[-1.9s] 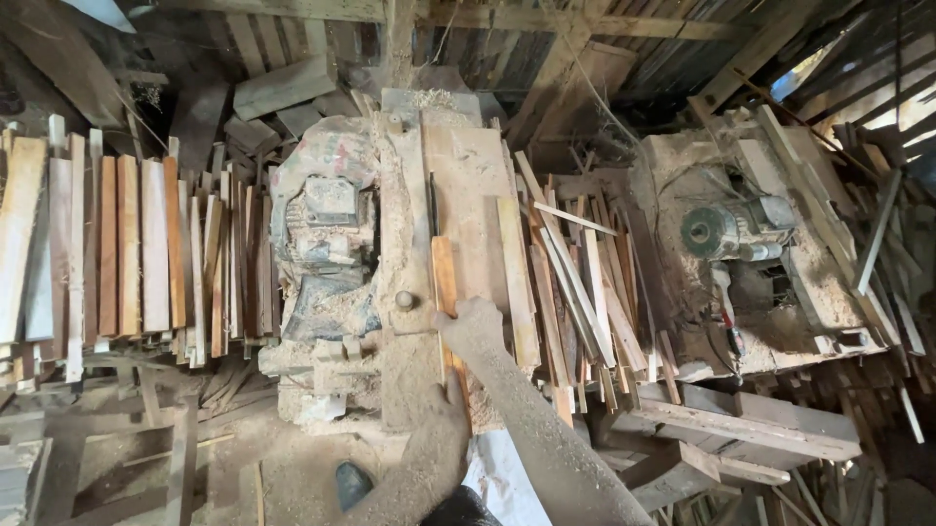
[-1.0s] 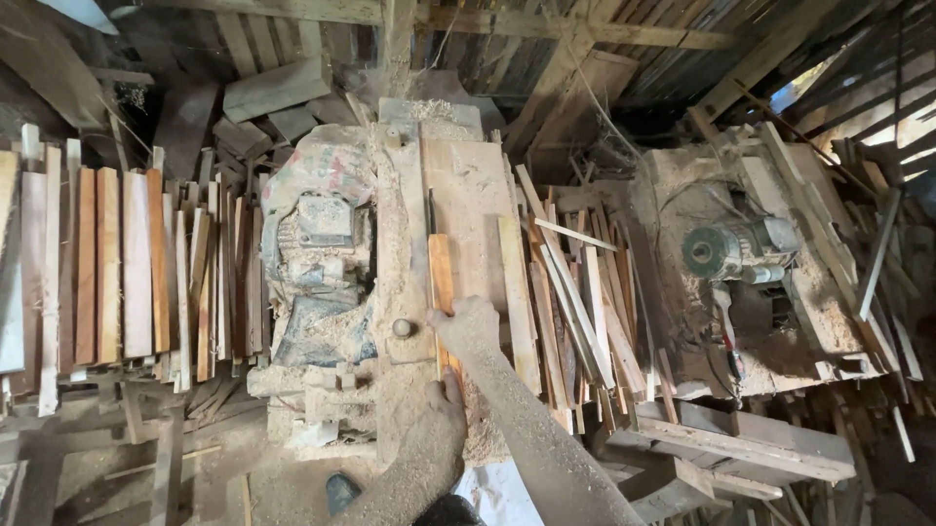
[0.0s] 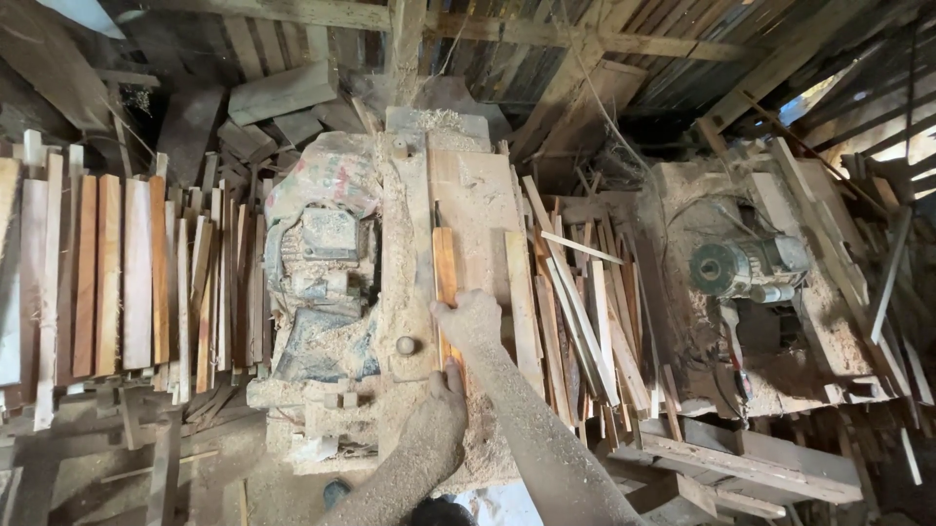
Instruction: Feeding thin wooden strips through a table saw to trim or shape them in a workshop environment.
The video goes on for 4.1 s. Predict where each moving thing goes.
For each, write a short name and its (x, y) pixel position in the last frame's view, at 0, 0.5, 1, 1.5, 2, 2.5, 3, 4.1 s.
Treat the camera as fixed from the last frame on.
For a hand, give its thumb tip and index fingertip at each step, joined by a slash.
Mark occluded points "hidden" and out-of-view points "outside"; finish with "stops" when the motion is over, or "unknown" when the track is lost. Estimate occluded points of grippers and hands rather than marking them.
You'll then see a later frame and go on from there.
orange wooden strip: (448, 302) (447, 291) (446, 284) (444, 272) (444, 268) (444, 265) (443, 262) (442, 255)
left hand: (447, 436)/(449, 361) (451, 426)/(448, 349) (462, 411)/(461, 345) (452, 388)/(448, 337) (450, 385)/(440, 342) (442, 367)/(446, 318) stops
right hand: (433, 302)/(448, 322) (435, 293)/(449, 312) (431, 282)/(450, 300) (451, 315)/(446, 316) (449, 308)/(444, 326) (439, 310)/(444, 303) (442, 304)/(442, 298) (440, 297)/(446, 291)

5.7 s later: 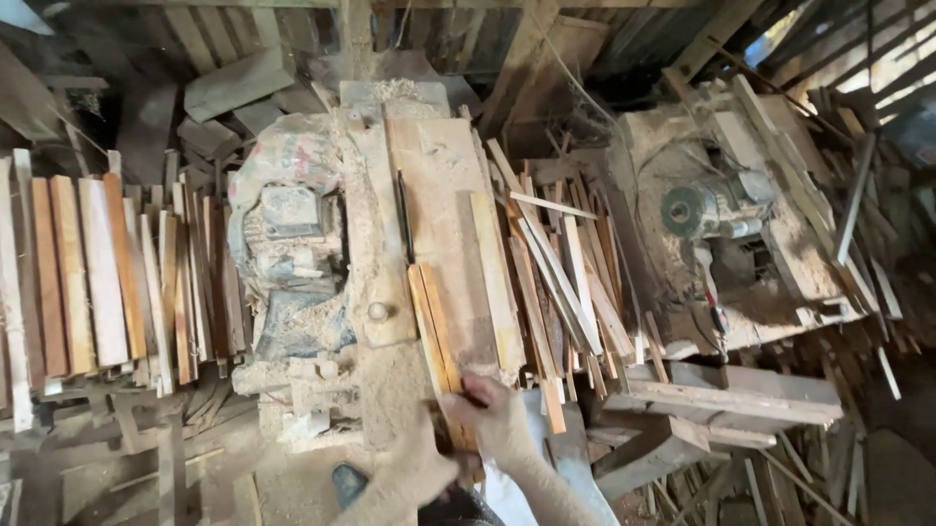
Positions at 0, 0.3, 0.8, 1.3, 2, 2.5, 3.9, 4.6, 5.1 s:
orange wooden strip: (440, 355) (476, 360) (487, 344) (511, 326) (148, 331) outside hidden hidden hidden
pale yellow wooden strip: (496, 281) (496, 281) (487, 278) (489, 311) (245, 278) outside hidden hidden hidden
long tan wooden strip: hidden hidden hidden hidden hidden hidden (526, 292) (523, 268) (545, 265)
left hand: (470, 458)/(447, 414) (459, 431)/(454, 387) (489, 411)/(472, 376) (511, 379)/(472, 339) (193, 379)/(185, 369) outside (535, 365)/(524, 353) (534, 370)/(521, 362) (544, 379)/(536, 365)
right hand: (445, 398)/(450, 385) (479, 378)/(501, 400) (492, 345)/(500, 355) (489, 382)/(493, 363) (205, 409)/(223, 373) outside (528, 351)/(555, 333) (563, 324)/(586, 303) (562, 322)/(585, 315)

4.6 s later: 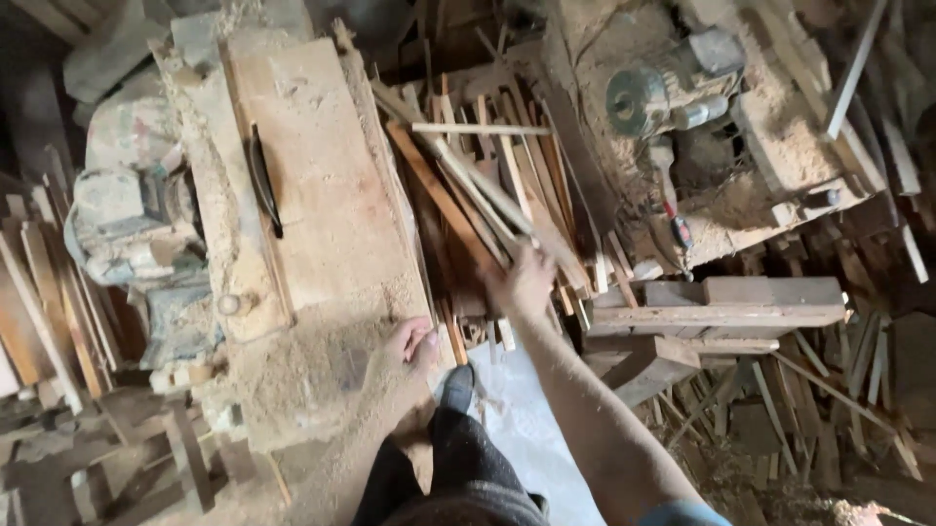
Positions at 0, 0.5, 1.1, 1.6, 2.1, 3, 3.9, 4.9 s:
reddish-brown board with orange face: hidden (461, 227) (461, 227) (475, 233) (497, 243) (318, 343) (313, 289) (290, 215)
long tan wooden strip: (446, 205) (477, 196) (568, 206) stops
dark brown wooden board: hidden hidden (489, 211) (478, 227) (465, 245) (437, 254) stops
left hand: (436, 330)/(429, 320) (459, 335)/(456, 319) (472, 338)/(466, 328) (462, 334)/(459, 328) (483, 327)/(471, 315) (326, 421)/(330, 404) (322, 404)/(321, 334) (288, 312)/(289, 272)
right hand: (499, 263)/(523, 234) (501, 260)/(529, 246) (463, 275)/(487, 263) (487, 264)/(485, 261) (511, 270)/(519, 263) (315, 316)/(327, 300) (299, 267)/(311, 256) (311, 234)/(319, 221)

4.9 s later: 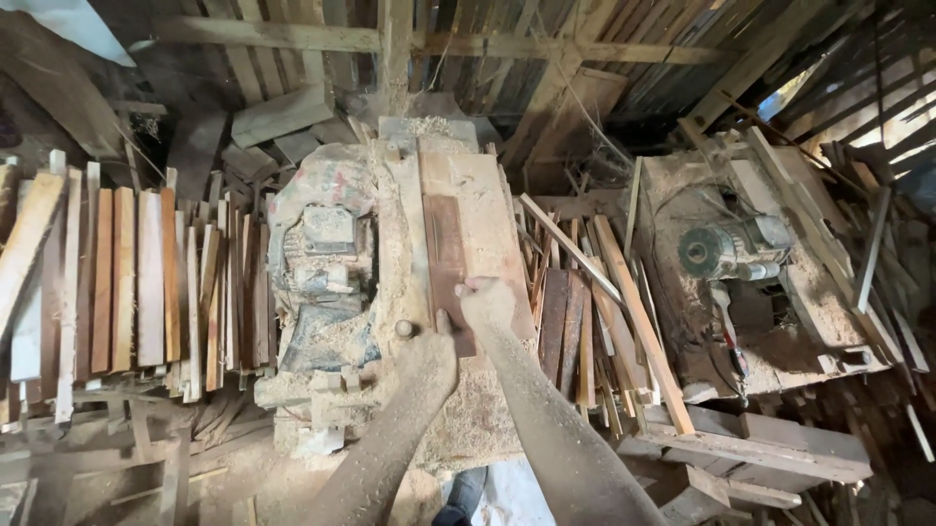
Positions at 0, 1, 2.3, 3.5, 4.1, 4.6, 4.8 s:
reddish-brown board with orange face: (448, 272) (478, 374) (451, 290) (516, 342) (459, 385) stops
thin reddish offcut strip: hidden hidden hidden (492, 307) (501, 293) (495, 287) (495, 274)
left hand: (437, 348)/(439, 316) (466, 455)/(464, 425) (441, 371)/(440, 327) (501, 375)/(494, 385) (479, 474)/(447, 423) (456, 464)/(455, 427) (450, 456)/(451, 417)
right hand: (452, 291)/(459, 282) (482, 354)/(486, 345) (443, 313)/(460, 302) (529, 340)/(530, 329) (462, 358)/(468, 381) (491, 335)/(492, 331) (485, 320)/(493, 321)

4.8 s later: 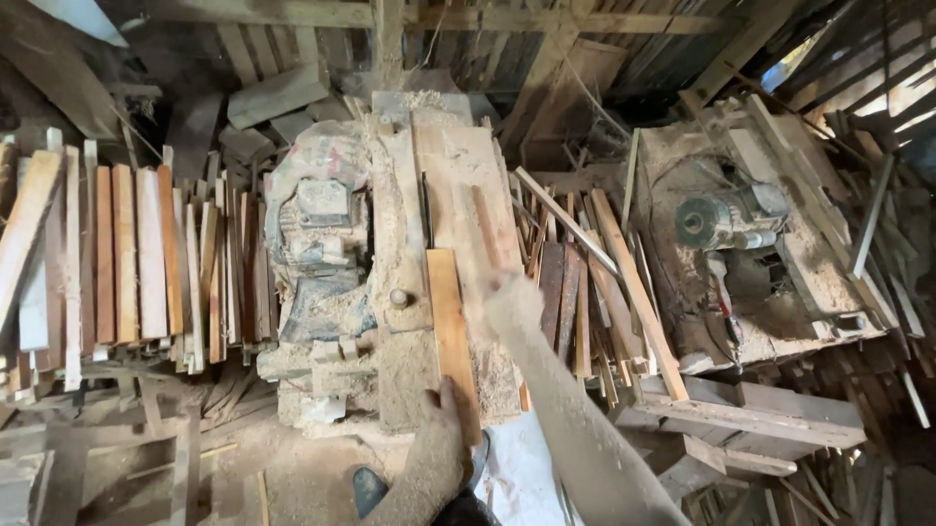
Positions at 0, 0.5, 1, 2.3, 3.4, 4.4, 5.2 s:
reddish-brown board with orange face: (452, 343) (453, 316) (446, 271) (465, 302) (446, 282) (473, 355) (481, 330)
thin pale offcut strip: hidden hidden hidden hidden hidden (458, 336) (519, 253)
left hand: (447, 416)/(448, 379) (441, 386)/(444, 353) (443, 358)/(438, 304) (457, 391)/(460, 379) (444, 369)/(443, 326) (466, 417)/(457, 403) (485, 379)/(489, 377)
right hand: (480, 283)/(488, 284) (451, 292)/(452, 305) (445, 301)/(451, 298) (470, 291)/(476, 284) (446, 308)/(450, 311) (476, 363)/(480, 351) (490, 336)/(493, 331)

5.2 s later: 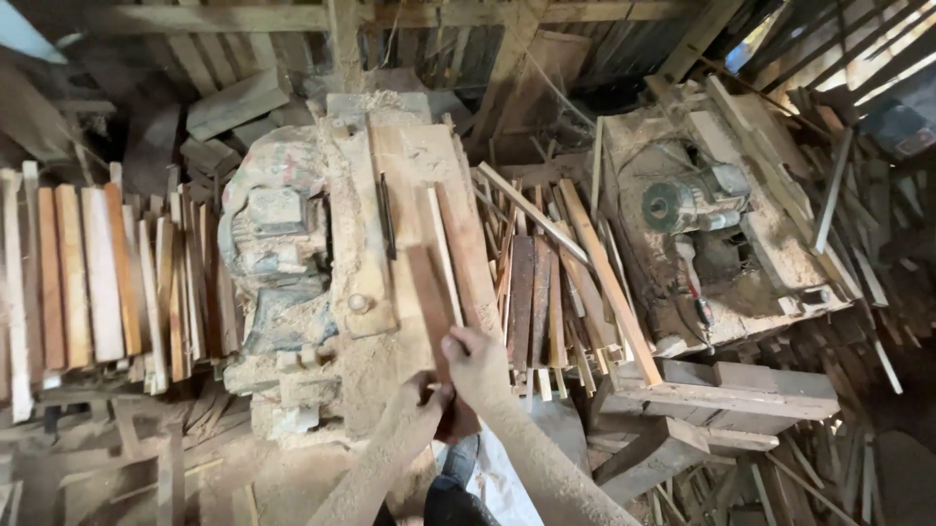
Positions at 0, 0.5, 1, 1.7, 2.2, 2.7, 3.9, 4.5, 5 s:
reddish-brown board with orange face: (440, 336) (410, 346) (406, 313) (399, 267) (402, 299) (423, 304) (406, 319) (395, 263) (393, 244)
thin pale offcut strip: (445, 260) (402, 244) stops
left hand: (445, 386)/(452, 384) (432, 454)/(415, 432) (412, 417)/(412, 355) (408, 351)/(410, 318) (406, 374)/(420, 382) (394, 383)/(392, 356) (421, 430)/(409, 363) (406, 360)/(398, 307) (402, 319)/(399, 294)
right hand: (451, 342)/(454, 336) (409, 322)/(417, 341) (402, 295)/(411, 316) (404, 300)/(408, 291) (421, 337)/(419, 349) (430, 315)/(418, 327) (406, 309)/(412, 330) (403, 312)/(402, 314) (397, 288)/(400, 287)

